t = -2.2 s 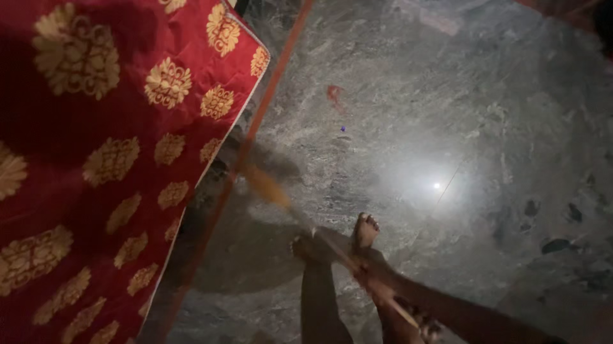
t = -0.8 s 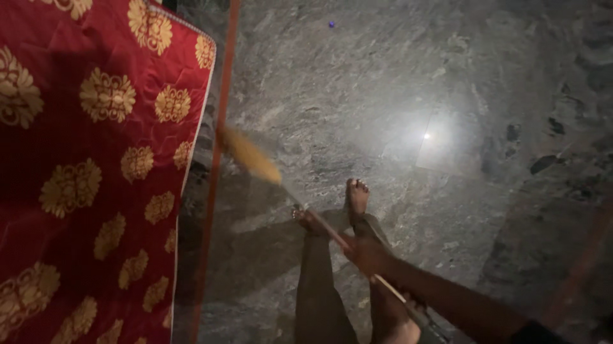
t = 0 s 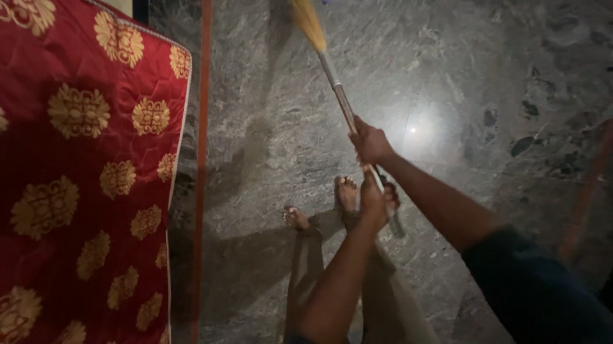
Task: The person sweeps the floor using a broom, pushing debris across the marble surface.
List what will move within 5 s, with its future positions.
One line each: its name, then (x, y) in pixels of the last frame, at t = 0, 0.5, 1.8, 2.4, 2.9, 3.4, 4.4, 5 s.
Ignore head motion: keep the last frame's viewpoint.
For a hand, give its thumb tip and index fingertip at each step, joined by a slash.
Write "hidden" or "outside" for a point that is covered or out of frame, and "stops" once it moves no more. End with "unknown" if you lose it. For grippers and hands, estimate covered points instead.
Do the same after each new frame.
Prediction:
yellow-bristled broom: (340, 94) (319, 111) (271, 161) (251, 101) (245, 117) (248, 190) (282, 321) outside
left hand: (363, 167)/(383, 181) (333, 217)/(351, 235) (251, 235)/(267, 254) (220, 186)/(235, 202) (213, 196)/(227, 218) (200, 248)/(206, 266) outside outside
right hand: (352, 135)/(357, 117) (325, 176)/(332, 152) (258, 184)/(264, 173) (229, 127)/(237, 123) (231, 136)/(240, 130) (225, 200)/(235, 196) (268, 302)/(274, 294) outside

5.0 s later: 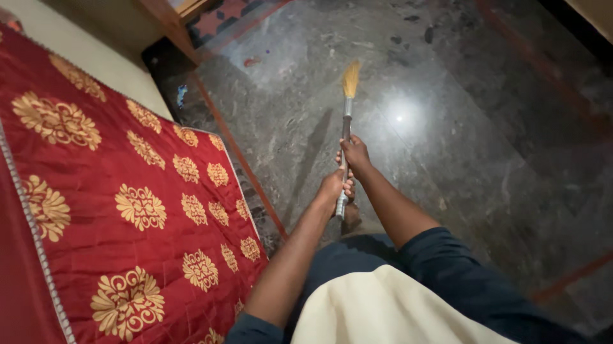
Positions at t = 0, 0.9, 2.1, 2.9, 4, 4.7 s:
yellow-bristled broom: (347, 127) (435, 240) outside (454, 280) (444, 268) (432, 263)
left hand: (342, 166)/(350, 175) (406, 271)/(411, 285) outside (430, 330)/(433, 335) (414, 317)/(417, 318) (422, 318)/(424, 322)
right hand: (341, 140)/(343, 137) (419, 244)/(424, 238) outside (433, 294)/(440, 287) (426, 285)/(429, 279) (416, 281)/(411, 278)

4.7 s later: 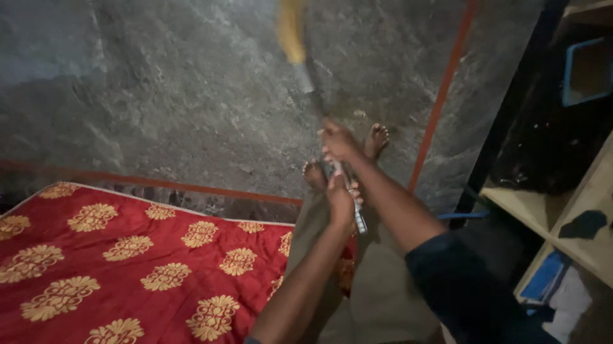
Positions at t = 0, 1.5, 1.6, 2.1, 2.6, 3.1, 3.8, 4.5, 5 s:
yellow-bristled broom: (314, 98) (527, 24) (541, 29) (317, 7) outside outside outside outside outside
left hand: (343, 176)/(352, 174) (483, 97)/(489, 105) (501, 83)/(502, 96) (365, 71)/(372, 67) (443, 69)/(449, 71) (349, 44)/(359, 43) (477, 6)/(476, 21) outside outside
right hand: (323, 132)/(320, 132) (497, 56)/(496, 51) (515, 51)/(508, 55) (329, 47)/(326, 36) (462, 12)/(464, 8) (321, 19)/(319, 14) outside outside outside

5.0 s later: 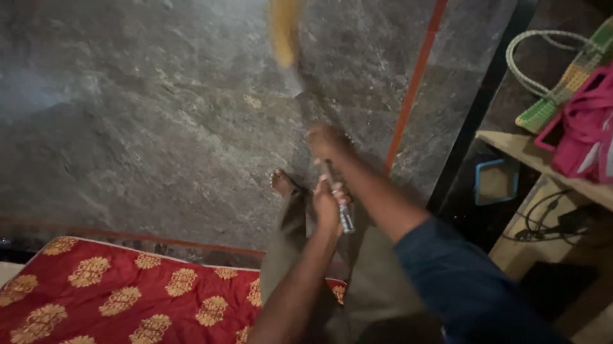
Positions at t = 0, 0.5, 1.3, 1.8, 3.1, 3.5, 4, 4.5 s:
yellow-bristled broom: (302, 98) (341, 65) (192, 73) (298, 43) (157, 65) outside outside outside
left hand: (327, 182)/(335, 182) (338, 176)/(351, 178) (247, 127)/(256, 122) (290, 135)/(303, 144) (200, 123)/(214, 117) (225, 71)/(243, 69) outside/(451, 7) outside
right hand: (298, 129)/(297, 128) (347, 119)/(348, 106) (222, 102)/(223, 94) (301, 87)/(312, 73) (189, 102)/(195, 93) (234, 26)/outside outside outside

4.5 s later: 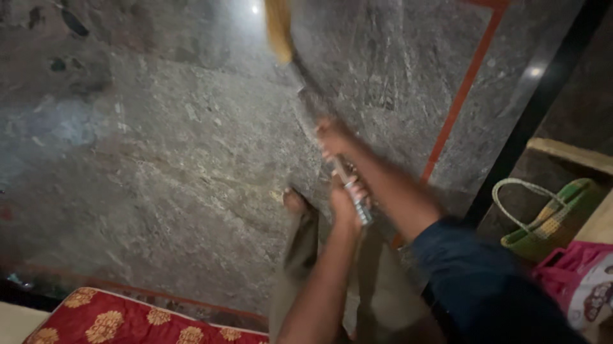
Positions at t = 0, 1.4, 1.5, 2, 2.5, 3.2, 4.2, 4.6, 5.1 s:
yellow-bristled broom: (304, 97) (341, 88) (360, 106) (185, 144) (218, 61) (175, 50) outside outside outside
left hand: (335, 173)/(352, 178) (330, 190)/(342, 199) (351, 184)/(356, 195) (222, 197)/(240, 187) (245, 150)/(269, 155) (239, 94)/(253, 90) outside outside outside
right hand: (315, 131)/(314, 127) (335, 132)/(345, 115) (356, 134)/(361, 125) (214, 166)/(211, 152) (227, 102)/(234, 90) (205, 68)/(207, 72) outside outside outside

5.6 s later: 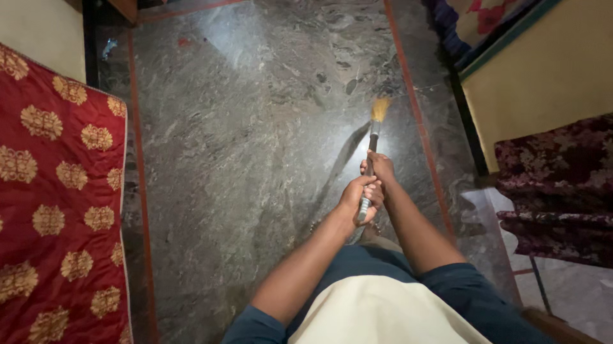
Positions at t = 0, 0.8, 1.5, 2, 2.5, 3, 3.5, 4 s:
yellow-bristled broom: (373, 148) (381, 149) (443, 137) (457, 126) (460, 86) (449, 62) (444, 34) (434, 10)
left hand: (374, 176)/(373, 181) (386, 177)/(390, 182) (457, 164)/(461, 169) (470, 151)/(473, 156) (468, 110)/(473, 115) (460, 81)/(464, 86) (460, 51)/(465, 54) (467, 21)/(472, 25)
right hand: (368, 151)/(368, 158) (377, 153)/(376, 161) (429, 142)/(428, 152) (443, 132)/(442, 141) (447, 99)/(445, 106) (439, 74)/(438, 82) (432, 48)/(435, 55) (425, 31)/(427, 34)

